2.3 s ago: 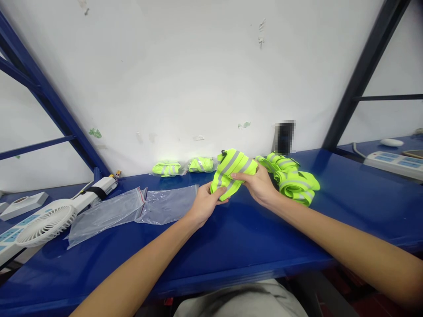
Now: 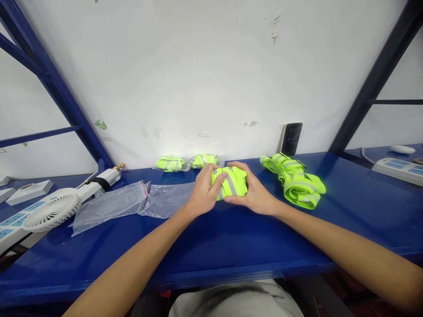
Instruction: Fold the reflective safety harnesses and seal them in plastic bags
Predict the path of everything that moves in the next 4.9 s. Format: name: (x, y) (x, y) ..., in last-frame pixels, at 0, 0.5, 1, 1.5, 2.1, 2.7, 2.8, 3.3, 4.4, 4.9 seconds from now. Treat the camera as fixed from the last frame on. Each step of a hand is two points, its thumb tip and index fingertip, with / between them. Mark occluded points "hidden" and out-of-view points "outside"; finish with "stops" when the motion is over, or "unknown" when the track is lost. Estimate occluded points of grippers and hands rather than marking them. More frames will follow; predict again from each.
neon yellow reflective harness: (229, 182) (233, 185) (233, 185) (232, 186) (229, 180) (230, 186) (231, 184) (230, 184) (221, 181) (208, 191)
clear zip plastic bag: (169, 200) (169, 200) (169, 200) (169, 200) (174, 200) (186, 186) (189, 183) (202, 181) (219, 183) (218, 189)
left hand: (225, 173)/(223, 175) (224, 175)/(225, 179) (225, 176)/(226, 180) (225, 179)/(225, 179) (200, 215)/(202, 181) (215, 203)/(210, 172) (218, 204)/(212, 171) (228, 200)/(225, 170) (239, 195)/(246, 175) (237, 195)/(256, 182)
right hand: (226, 200)/(228, 166) (231, 184)/(230, 171) (230, 183)/(230, 174) (226, 187)/(226, 178) (228, 177)/(233, 175) (228, 180)/(229, 179) (229, 181)/(232, 181) (227, 179)/(228, 180) (228, 186)/(225, 184) unknown

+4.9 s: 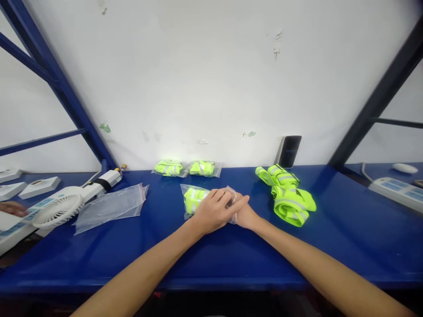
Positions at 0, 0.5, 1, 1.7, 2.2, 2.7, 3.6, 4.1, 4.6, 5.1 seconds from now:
neon yellow reflective harness: (198, 201) (198, 188) (212, 190) stops
clear zip plastic bag: (206, 203) (204, 189) (213, 191) stops
left hand: (226, 207)/(244, 196) (221, 201)/(222, 177) (210, 195)/(210, 174) (209, 187)/(214, 185) (210, 185)/(212, 189) (213, 190)/(214, 192) (213, 191)/(213, 193) (214, 192)/(213, 194) (217, 198)/(220, 200) (215, 198)/(216, 200)

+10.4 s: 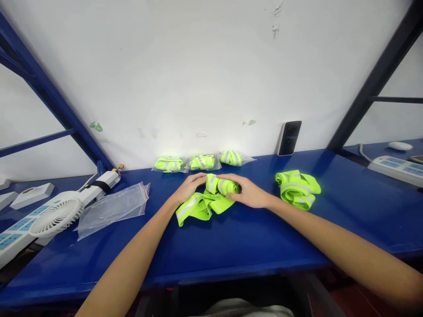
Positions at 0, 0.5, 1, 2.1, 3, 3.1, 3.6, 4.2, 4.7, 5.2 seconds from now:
neon yellow reflective harness: (210, 197) (223, 205) (220, 215) (224, 234) (221, 232) (221, 232) (230, 229) (231, 230) (229, 232) (227, 232)
left hand: (208, 179)/(213, 180) (212, 185)/(210, 174) (209, 172)/(205, 167) (216, 182)/(216, 176) (202, 166)/(213, 179) (208, 171)/(216, 174) (220, 189)/(219, 173) (214, 177)/(214, 171) (213, 175)/(211, 175) (211, 172)/(210, 177)
right hand: (226, 196)/(215, 178) (236, 173)/(229, 168) (228, 176)/(226, 160) (236, 167)/(224, 169) (228, 180)/(232, 178) (230, 176)/(234, 175) (236, 171)/(233, 172) (225, 181)/(226, 178) (228, 175)/(226, 176) (229, 176)/(228, 181)

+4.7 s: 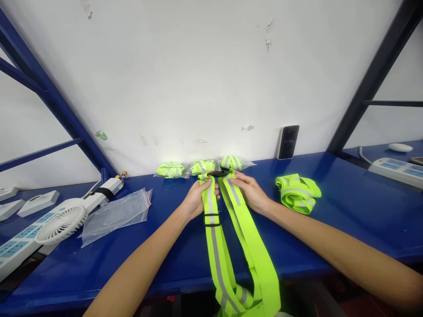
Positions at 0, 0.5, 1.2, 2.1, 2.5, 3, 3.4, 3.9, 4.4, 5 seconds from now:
left hand: (214, 179)/(212, 180) (212, 177)/(212, 182) (220, 182)/(218, 186) (224, 185)/(218, 193) (219, 181)/(215, 175) (214, 179)/(213, 174) (216, 182)/(212, 174) (214, 186)/(212, 174) (215, 185)/(212, 175) (210, 183)/(209, 173)
right hand: (229, 180)/(227, 180) (230, 180)/(229, 185) (226, 189)/(225, 185) (228, 183)/(229, 180) (228, 185)/(230, 185) (225, 188)/(225, 185) (232, 179)/(232, 187) (231, 179)/(230, 182) (228, 183)/(225, 181) (226, 189)/(222, 181)

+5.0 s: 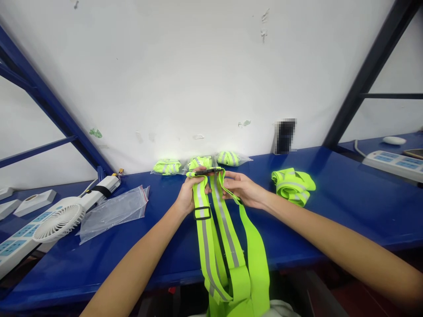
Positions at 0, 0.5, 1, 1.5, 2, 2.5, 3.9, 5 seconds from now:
neon yellow reflective harness: (225, 232) (223, 235) (225, 235) (228, 235) (230, 235) (234, 233) stops
left hand: (206, 179)/(205, 169) (211, 182)/(211, 172) (215, 183)/(215, 172) (217, 178)/(217, 186) (207, 179)/(217, 182) (210, 177)/(208, 174) (215, 179)/(210, 180) (218, 181)/(219, 181)
right hand: (221, 185)/(218, 176) (222, 180)/(230, 180) (225, 178)/(231, 173) (225, 177)/(226, 170) (227, 180)/(224, 169) (233, 175)/(231, 166) (229, 175)/(227, 175) (229, 176)/(230, 175)

